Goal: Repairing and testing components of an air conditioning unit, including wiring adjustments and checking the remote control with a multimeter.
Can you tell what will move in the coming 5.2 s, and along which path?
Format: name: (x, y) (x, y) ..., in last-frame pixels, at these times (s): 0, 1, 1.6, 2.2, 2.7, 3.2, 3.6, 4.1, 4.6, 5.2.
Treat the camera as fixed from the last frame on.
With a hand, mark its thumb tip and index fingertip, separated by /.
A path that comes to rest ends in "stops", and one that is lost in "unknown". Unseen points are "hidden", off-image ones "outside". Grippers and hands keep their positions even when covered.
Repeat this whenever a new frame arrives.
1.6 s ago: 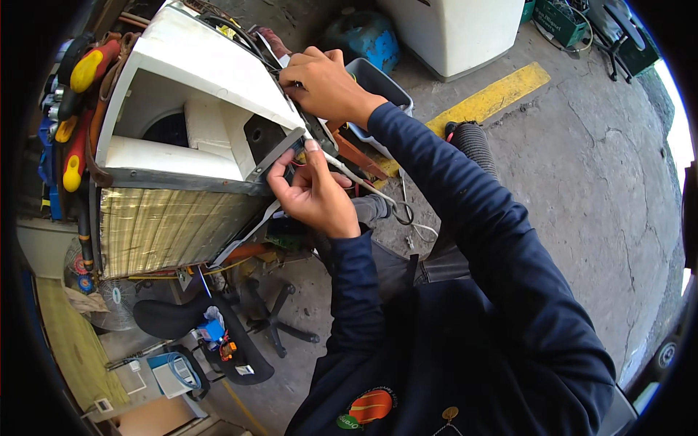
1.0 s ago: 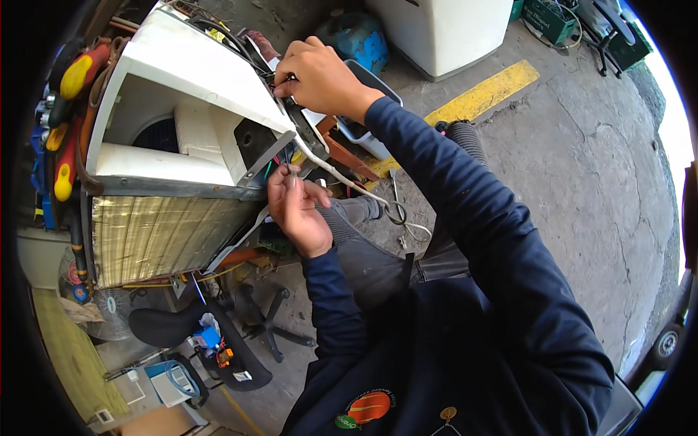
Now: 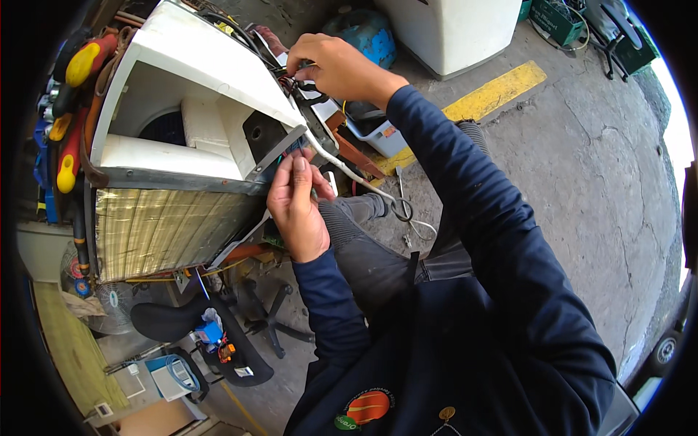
thin green, red and black wires: (286, 157) (288, 173) (286, 176) (289, 175) (282, 185) (296, 179) (293, 173) (305, 182) (308, 180) (296, 168)
black sleeved cable bundle: (294, 85) (280, 86) (279, 85) (296, 91) (300, 99) stops
left hand: (298, 163)/(307, 156) (295, 188)/(303, 193) (271, 184)/(283, 185) (287, 217)/(293, 214) (277, 210)/(279, 194) (288, 204)/(288, 187) (292, 202)/(291, 190) (312, 208)/(307, 212) (323, 206)/(324, 193) (299, 177)/(306, 167)
right hand: (303, 78)/(290, 76) (287, 90)/(284, 88) (289, 90)/(283, 95) (309, 91)/(298, 88) (329, 218)/(311, 204) (328, 180)/(311, 168) (318, 174)/(307, 161) (318, 189)/(305, 175) (323, 179)/(310, 172) (324, 168)/(302, 162)

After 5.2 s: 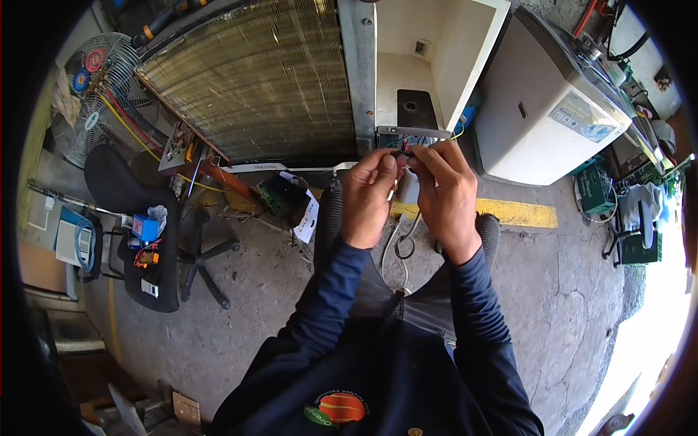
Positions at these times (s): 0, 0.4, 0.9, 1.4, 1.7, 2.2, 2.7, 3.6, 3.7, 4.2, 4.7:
thin green, red and black wires: (401, 154) (400, 155) (402, 160) (402, 160) (400, 159) (406, 152) (396, 147) (404, 149) (402, 149) (376, 149) hidden
left hand: (398, 162)/(407, 160) (393, 160)/(402, 157) (399, 167)/(408, 164) (397, 166)/(406, 160) (394, 172)/(400, 167) (404, 171)/(397, 156) (400, 190)/(399, 169) (379, 164)/(387, 149) (378, 158)/(386, 145) (371, 160)/(381, 156) (363, 145)/(366, 140)
right hand: (421, 171)/(412, 154) (409, 181)/(403, 148) (407, 186)/(405, 154) (411, 180)/(402, 155) (406, 176)/(402, 149) (419, 175)/(417, 145) (399, 169)/(398, 153) (422, 208)/(425, 181) (427, 201)/(432, 172) (402, 172)/(399, 137) (392, 183)/(396, 149)

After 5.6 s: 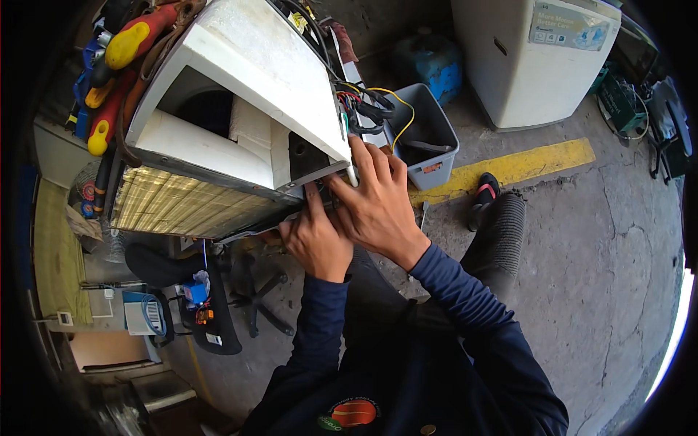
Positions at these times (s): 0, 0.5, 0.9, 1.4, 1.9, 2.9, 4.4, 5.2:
black sleeved cable bundle: (369, 112) (369, 112) (373, 105) (363, 105) (376, 92) (371, 102) (382, 77) (382, 83)
yellow-green ground wire: (410, 109) (410, 109) (410, 109) hidden hidden (375, 96) (412, 143) (417, 132)
left hand: (327, 208)/(312, 180) (328, 243)/(321, 220) (331, 260)/(318, 252) (329, 271)/(318, 264) (324, 276)/(315, 270) (331, 265)/(324, 259) (398, 126)/(380, 114) (408, 120)/(402, 105)
right hand: (340, 199)/(332, 172) (391, 186)/(387, 162) (385, 127)/(383, 107) (367, 122)/(349, 104) (374, 100)/(364, 95) (382, 118)/(377, 117) (391, 97)/(382, 85) (377, 90)/(374, 88)

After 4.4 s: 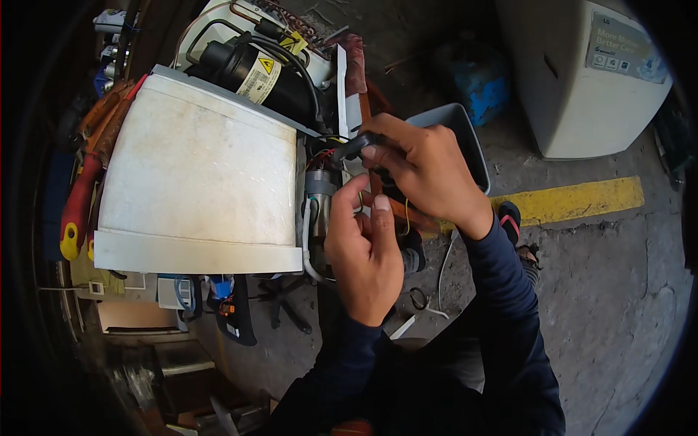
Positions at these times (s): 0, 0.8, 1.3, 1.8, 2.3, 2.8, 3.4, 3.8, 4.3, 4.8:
black sleeved cable bundle: (356, 148) (352, 163) (349, 175) (349, 155) (344, 185) (370, 170) (371, 183) (345, 190) (325, 190) (313, 166)
yellow-green ground wire: (406, 216) (404, 205) (349, 245) (341, 223) (353, 143) (385, 190) (400, 178) (390, 188) (399, 135) (401, 130)
left hand: (383, 205)/(367, 182) (388, 206)/(386, 180) (388, 296)/(392, 262) (325, 299)/(331, 275) (408, 294)/(419, 270) (391, 230)/(372, 197) (362, 212)/(371, 199) (355, 225)/(369, 224) (364, 236)/(364, 225) (367, 312)/(364, 296)
right hand: (383, 158)/(373, 142) (359, 157)/(361, 148) (347, 206)/(349, 176) (348, 176)/(361, 147) (380, 204)/(371, 186) (423, 195)/(405, 178) (392, 187)/(371, 181) (373, 198)/(354, 188) (357, 205)/(351, 196) (332, 187)/(338, 176)

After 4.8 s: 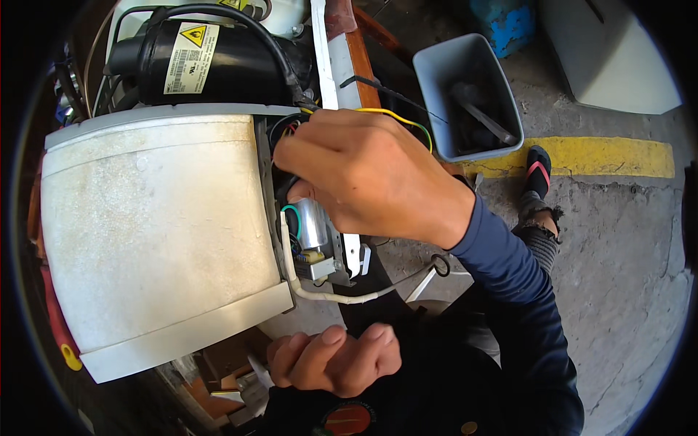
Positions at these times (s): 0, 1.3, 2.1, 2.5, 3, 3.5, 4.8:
black sleeved cable bundle: (284, 163) (327, 124) (332, 168) (328, 172) (319, 177) (312, 164) (285, 165)
yellow-green ground wire: (401, 118) hidden (404, 147) stops
left hand: (375, 325)/(369, 319) (351, 244)/(335, 238) (364, 237)/(349, 232) (362, 241)/(348, 236) (363, 240)/(348, 234) (357, 245)/(343, 238) (352, 265)/(337, 256)
right hand: (317, 180)/(321, 168) (341, 161)/(327, 138) (329, 191)/(330, 139) (325, 201)/(316, 146) (348, 195)/(332, 127) (320, 191)/(315, 130) (302, 170)/(305, 160)

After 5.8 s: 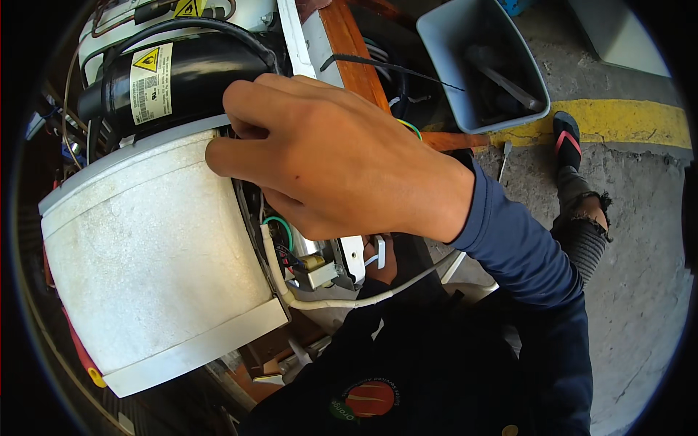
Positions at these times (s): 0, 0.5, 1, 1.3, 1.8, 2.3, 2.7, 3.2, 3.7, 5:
black sleeved cable bundle: (245, 187) (242, 175) (256, 157) (266, 143) (281, 114) (291, 112) (269, 127) (241, 174) (250, 146) hidden
yellow-green ground wire: (412, 128) (412, 128) (412, 128) (412, 128) (412, 128) (412, 128) (412, 128) (412, 128) (412, 128) (383, 197)
left hand: (387, 235)/(371, 219) (380, 238)/(364, 229) (376, 235)/(360, 231) (347, 243)/(327, 245) (286, 239)/(264, 261) (256, 201)/(245, 225) (259, 234)/(262, 241) (257, 258)/(270, 247) (242, 258)/(254, 238) (277, 224)/(287, 203)
right hand: (276, 175)/(261, 155) (267, 161)/(246, 153) (292, 156)/(280, 156) (295, 145)/(280, 122) (287, 131)/(287, 102) (287, 137)/(288, 102) (275, 140)/(281, 102) (258, 137)/(259, 111) (302, 59)/(289, 65) (442, 231)/(454, 223)

